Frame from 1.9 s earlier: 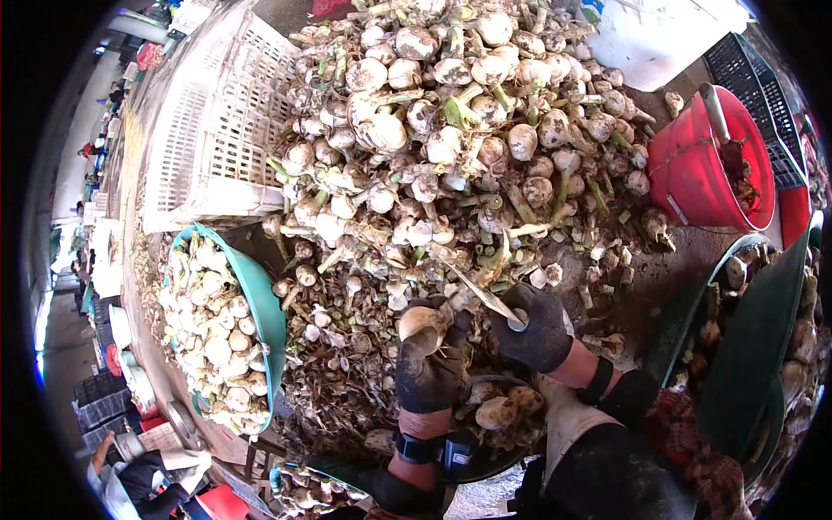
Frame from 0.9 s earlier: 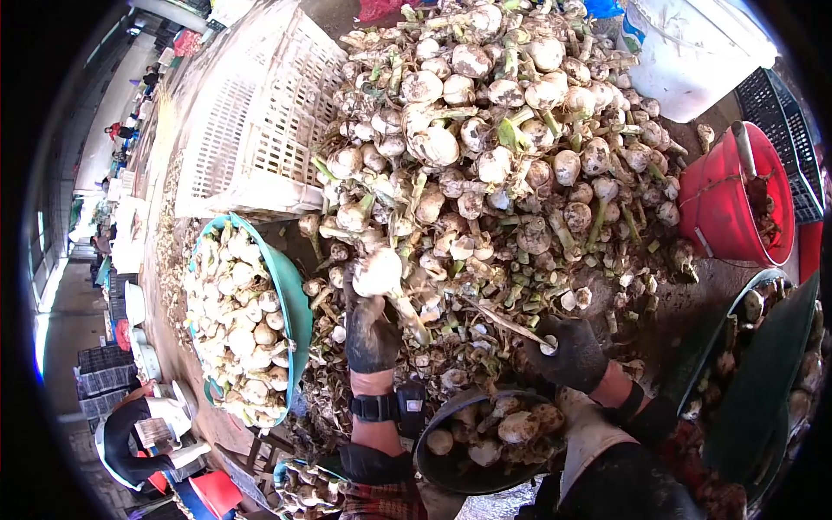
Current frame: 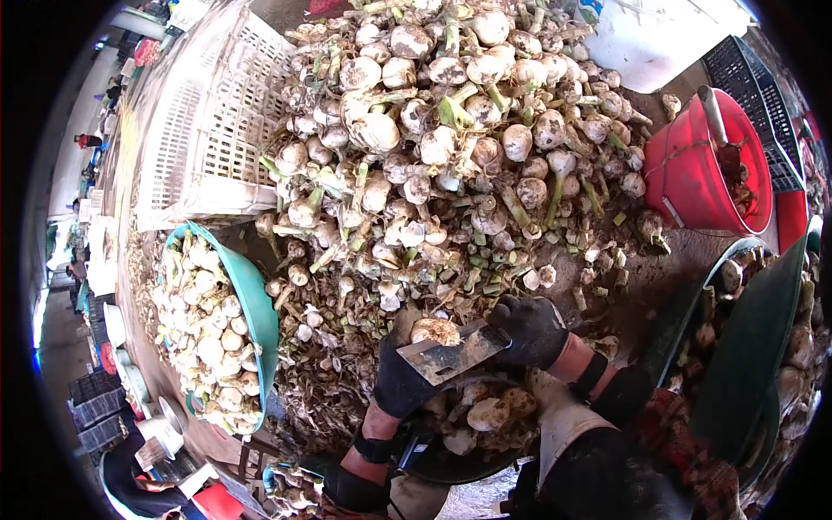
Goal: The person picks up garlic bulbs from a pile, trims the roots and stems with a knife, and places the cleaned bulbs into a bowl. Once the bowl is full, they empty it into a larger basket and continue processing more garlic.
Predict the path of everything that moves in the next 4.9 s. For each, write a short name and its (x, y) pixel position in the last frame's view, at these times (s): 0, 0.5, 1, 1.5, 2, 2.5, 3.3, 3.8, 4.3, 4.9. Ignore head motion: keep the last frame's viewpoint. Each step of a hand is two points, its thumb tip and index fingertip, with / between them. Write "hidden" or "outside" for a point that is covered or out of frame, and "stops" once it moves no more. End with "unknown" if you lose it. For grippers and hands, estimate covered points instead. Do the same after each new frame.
cleaver knife: (450, 355) (444, 347) (483, 290) (462, 314) (451, 313) (439, 349) (504, 272) (468, 309) (473, 314) (485, 292)
garlic bulb: (434, 334) (427, 321) (409, 315) (447, 462) hidden hidden hidden hidden hidden hidden
garlic bulb: hidden hidden hidden (368, 291) (385, 296) (429, 318) (416, 375) (411, 327) (469, 460) hidden
left hand: (457, 367)/(443, 339) (457, 362)/(421, 319) (402, 321)/(416, 295) (382, 290)/(362, 285) (391, 309)/(368, 287) (448, 354)/(442, 327) (435, 393)/(414, 349) (411, 338)/(410, 309) (359, 295)/(341, 275) (387, 272)/(370, 265)
right hand: (487, 347)/(496, 320) (494, 339)/(501, 317) (481, 317)/(490, 311) (484, 339)/(493, 331) (482, 336)/(491, 323) (485, 343)/(494, 324) (526, 299)/(536, 294) (476, 326)/(486, 324) (488, 335)/(495, 325) (499, 325)/(504, 318)

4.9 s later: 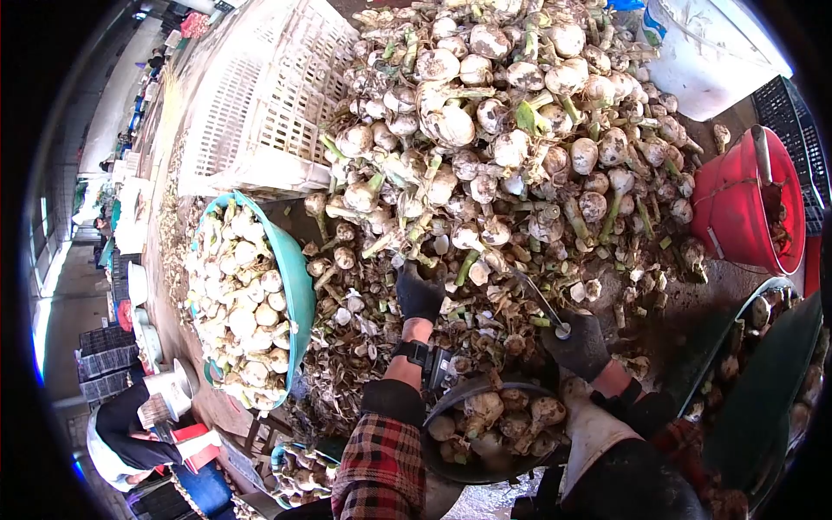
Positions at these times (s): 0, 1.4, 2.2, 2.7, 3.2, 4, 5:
cleaver knife: (538, 298) (547, 279) (543, 312) (551, 295) (569, 302) (577, 290) (655, 244)
small garlic bulb: hidden (482, 321) (510, 404) (528, 364) stops
left hand: (440, 266)/(423, 257) (517, 328)/(497, 295) (517, 420)/(519, 378) (462, 313)/(444, 305) (450, 323)/(449, 296) (555, 324)/(551, 308) (510, 359)/(521, 354)
right hand: (547, 332)/(552, 325) (541, 334)/(549, 325) (568, 333)/(577, 325) (562, 328)/(571, 322) (571, 336)/(579, 324) (561, 347)/(571, 297) (636, 283)/(643, 281)

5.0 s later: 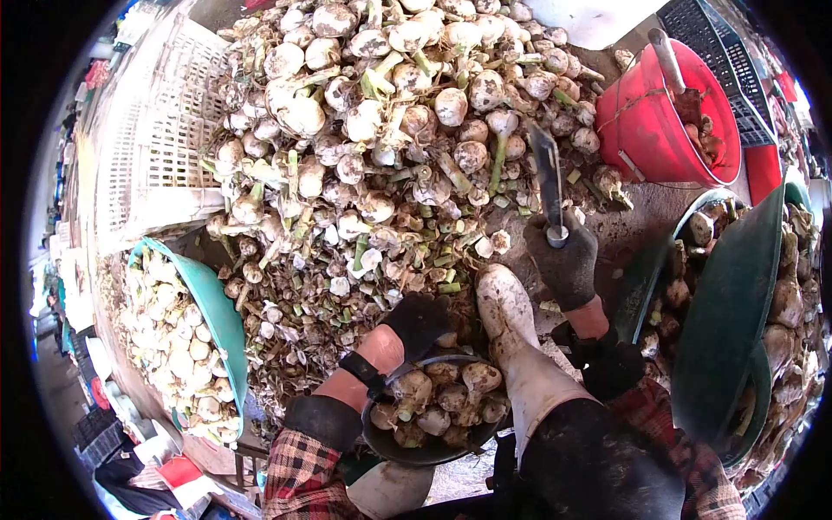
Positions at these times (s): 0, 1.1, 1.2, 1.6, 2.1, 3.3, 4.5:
cleaver knife: (547, 179) (416, 340) (415, 323) (424, 230) (440, 218) (475, 140) (434, 233)
round metal bowl: (435, 408) (436, 407) (428, 405) (392, 347) stops
garlic bulb: hidden hidden hidden hidden (273, 198) (349, 248) (376, 339)
left hand: (429, 333)/(440, 325) (382, 441)/(371, 421) (370, 426)/(361, 408) (320, 337)/(313, 315) (297, 205)/(279, 195) (373, 253)/(353, 233) (358, 327)/(342, 258)
right hand: (535, 226)/(543, 222) (453, 370)/(475, 349) (445, 363)/(470, 344) (428, 284)/(455, 280) (443, 269)/(458, 254) (417, 242)/(423, 235) (470, 257)/(480, 246)

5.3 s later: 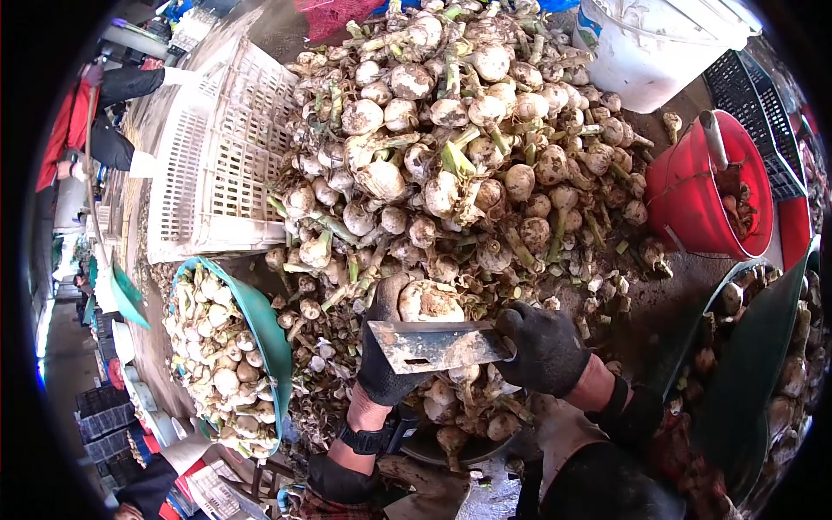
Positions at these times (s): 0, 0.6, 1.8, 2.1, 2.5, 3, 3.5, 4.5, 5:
cleaver knife: (435, 346) (506, 288) (473, 317) (481, 314) (414, 357) (437, 388) (444, 364) (441, 313) (492, 301)
large garlic bulb: (429, 304) (437, 363) (444, 418) stops
garlic bulb with green stem: (315, 252) (315, 252) (307, 252) (274, 262) (381, 322) (428, 349) (421, 337) (383, 338) (432, 380)
left hand: (439, 359)/(407, 306) (467, 402)/(435, 329) (314, 248)/(307, 269) (283, 262)/(274, 258) (396, 366)/(362, 311) (445, 394)/(420, 339) (441, 388)/(418, 330) (380, 358)/(386, 322) (407, 418)/(402, 377)
right hand: (497, 360)/(504, 333) (539, 317)/(546, 303) (494, 344)/(504, 335) (500, 338)/(509, 337) (472, 363)/(480, 340) (489, 371)/(491, 342) (497, 366)/(503, 340) (455, 343)/(469, 335) (504, 333)/(515, 326)

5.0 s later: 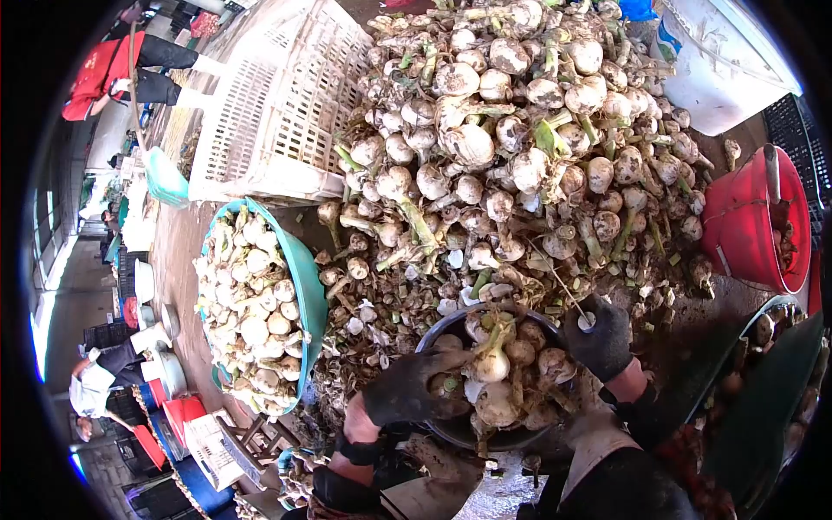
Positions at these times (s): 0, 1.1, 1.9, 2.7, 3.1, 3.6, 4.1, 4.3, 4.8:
cleaver knife: (562, 285) (471, 355) (527, 297) (561, 282) (545, 287) (484, 266) (453, 94) outside (507, 242)
round metal bowl: (494, 377) (494, 377) (494, 377) (492, 379) (479, 375) (472, 370) (460, 444) (437, 447) (487, 368)
garlic bulb: (358, 266) (470, 313) (455, 322) hidden hidden hidden hidden hidden hidden
left hand: (462, 392)/(464, 349) (479, 353)/(470, 306) (475, 322)/(478, 306) (535, 489)/(540, 476) (447, 465)/(448, 454) (498, 450)/(500, 438) (449, 441)/(455, 424) (345, 373)/(347, 347) (422, 393)/(410, 385)
right hand: (569, 319)/(580, 314) (525, 350)/(536, 324) (539, 322)/(547, 318) (563, 331)/(572, 326) (547, 332)/(564, 329) (514, 300)/(538, 290) (590, 180)/(622, 147) (378, 45)/(443, 28) (532, 288)/(551, 272)

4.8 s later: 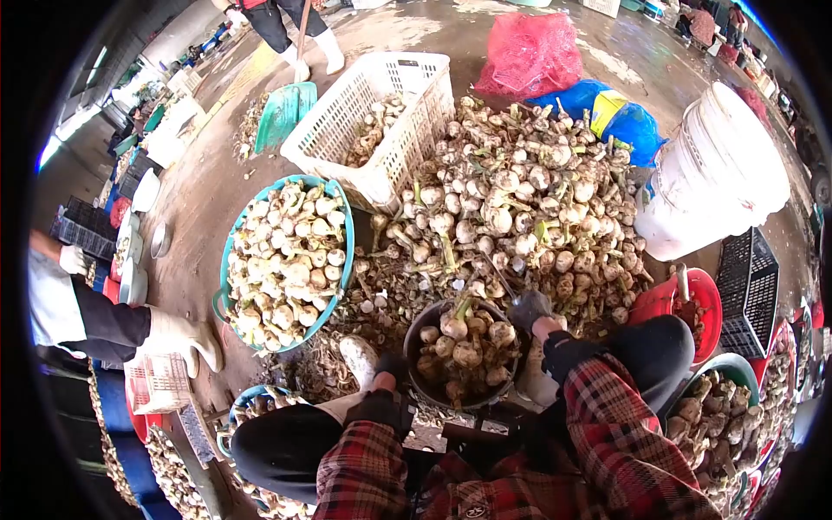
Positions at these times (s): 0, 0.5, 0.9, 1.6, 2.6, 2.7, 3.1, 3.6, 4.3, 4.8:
cleaver knife: (501, 278) (516, 280) (435, 60) (509, 105) (491, 161) (482, 167) (516, 177) (553, 189) (475, 245) (447, 260)
round metal bowl: (462, 354) (459, 346) (354, 146) (346, 72) (407, 239) (414, 257) (441, 325) stops
left hand: (407, 364)/(398, 358) (411, 357)/(398, 351) (287, 156)/(282, 161) (331, 91)/(334, 79) (383, 311)/(386, 310) (378, 306)/(381, 307) (384, 291)/(385, 294) (385, 308)/(385, 314) (401, 262)/(386, 255) (461, 284)/(446, 257)
right hand: (507, 307)/(519, 304) (505, 311)/(527, 306) (422, 101)/(432, 109) (498, 138)/(504, 142) (486, 195)/(492, 187) (464, 197)/(469, 190) (486, 215)/(493, 211) (519, 235)/(525, 234) (481, 264)/(488, 263) (473, 264)/(484, 260)

